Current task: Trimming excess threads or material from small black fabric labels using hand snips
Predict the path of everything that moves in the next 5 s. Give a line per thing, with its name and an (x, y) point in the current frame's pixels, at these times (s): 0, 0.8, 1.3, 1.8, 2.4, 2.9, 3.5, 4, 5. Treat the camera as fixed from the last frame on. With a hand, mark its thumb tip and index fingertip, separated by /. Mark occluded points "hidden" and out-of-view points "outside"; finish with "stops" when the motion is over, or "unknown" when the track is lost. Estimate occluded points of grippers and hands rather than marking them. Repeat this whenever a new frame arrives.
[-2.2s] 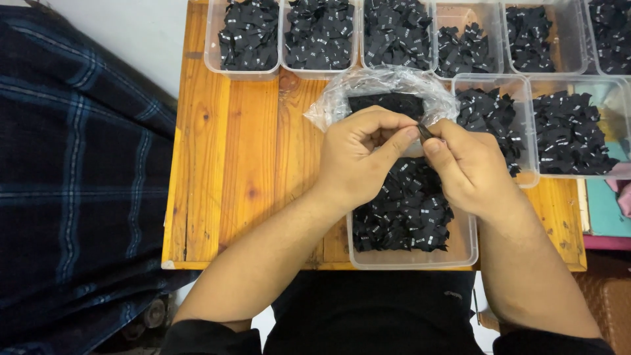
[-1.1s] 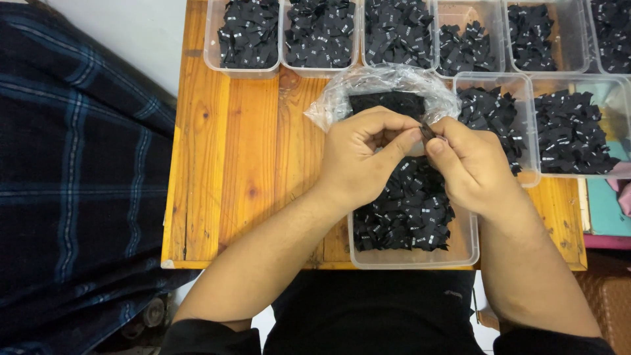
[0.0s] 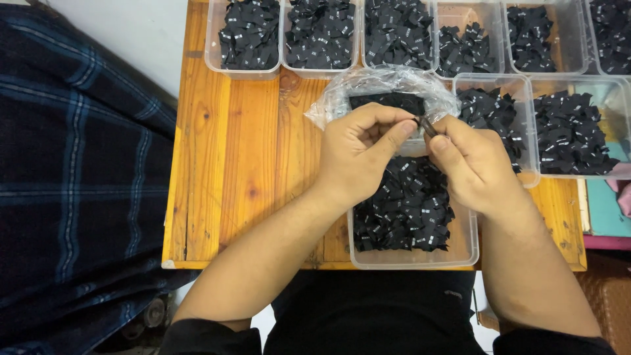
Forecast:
small black fabric label: (417, 120) (416, 121) (416, 120) (414, 120) (409, 116) (410, 117) (411, 116) (401, 117) (412, 121)
left hand: (411, 122)/(414, 118) (410, 123)/(413, 119) (408, 121)/(413, 118) (409, 121)/(412, 118) (401, 114)/(406, 113) (403, 114)/(408, 115) (404, 117)/(409, 113) (387, 114)/(405, 106) (410, 120)/(411, 115)

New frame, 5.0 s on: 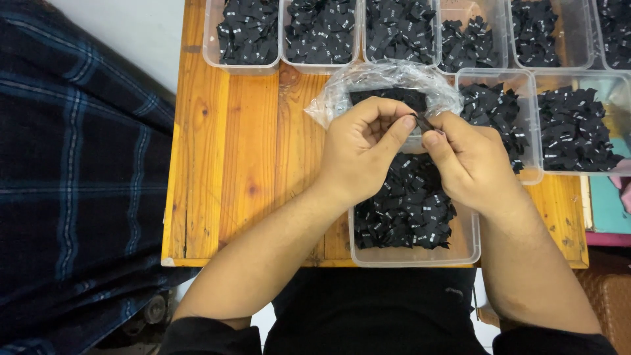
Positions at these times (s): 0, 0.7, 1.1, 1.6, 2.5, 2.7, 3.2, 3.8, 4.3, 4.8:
pink-handled thread snips: (426, 126) (425, 126) (439, 117) (515, 105) (515, 108) (515, 108) (513, 110) (511, 111) (510, 114) (487, 127)
small black fabric label: (414, 116) (415, 118) (419, 117) (400, 85) hidden hidden hidden hidden hidden hidden
small black fabric label: hidden hidden hidden hidden hidden hidden hidden hidden (329, 11) (445, 132)
left hand: (412, 115)/(413, 111) (413, 120)/(414, 116) (411, 116)/(414, 109) (394, 97)/(394, 68) (246, 47)/(252, 35) (275, 41)/(275, 30) (340, 48)/(330, 40) (336, 32)/(342, 35) (328, 14)/(332, 25) (439, 136)/(435, 139)
right hand: (433, 125)/(428, 142) (434, 125)/(428, 145) (445, 118)/(430, 139) (490, 109)/(485, 113) (491, 106)/(490, 114) (492, 106)/(489, 114) (488, 105)/(487, 116) (489, 106)/(486, 113) (482, 108)/(479, 117) (456, 123)/(455, 125)

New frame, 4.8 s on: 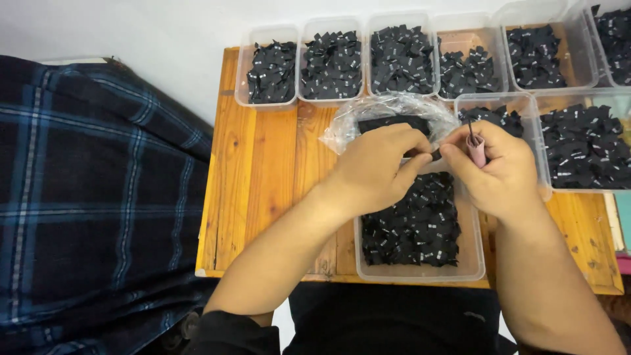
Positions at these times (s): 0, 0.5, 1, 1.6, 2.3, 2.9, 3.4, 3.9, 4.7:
pink-handled thread snips: (476, 148) (485, 147) (556, 121) (597, 139) (511, 145) (453, 159) (452, 134) (455, 135) (458, 136)
small black fabric label: hidden hidden hidden hidden hidden (413, 162) (403, 129) (406, 130) (413, 129)
left hand: (427, 157)/(426, 161) (430, 156)/(433, 141) (365, 219)/(375, 198) (388, 193)/(410, 196) (410, 189)/(411, 191) (404, 168)/(405, 148) (399, 142)/(396, 122) (400, 142)/(400, 125) (406, 135)/(409, 133)
right hand: (447, 146)/(447, 148) (454, 145)/(455, 147) (525, 120)/(529, 129) (563, 130)/(551, 112) (477, 139)/(453, 124) (419, 171)/(423, 165) (416, 134)/(411, 123) (416, 133)/(417, 135) (421, 126)/(423, 129)

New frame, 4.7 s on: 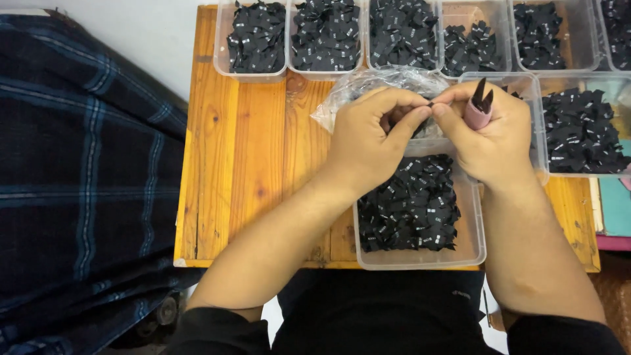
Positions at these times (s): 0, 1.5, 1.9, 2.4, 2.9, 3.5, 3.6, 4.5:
pink-handled thread snips: (477, 113) (446, 124) stops
small black fabric label: (430, 105) (419, 105) (419, 104) (418, 102) (417, 102) (416, 101) (415, 101) (422, 105)
left hand: (426, 111)/(429, 109) (412, 109)/(413, 112) (412, 108)/(413, 113) (410, 106)/(410, 110) (410, 106)/(409, 106) (408, 105)/(409, 106) (405, 105)/(408, 104) (416, 112)/(419, 106)
right hand: (436, 102)/(438, 105) (433, 125)/(431, 121) (434, 124)/(432, 121) (436, 117)/(432, 118) stops

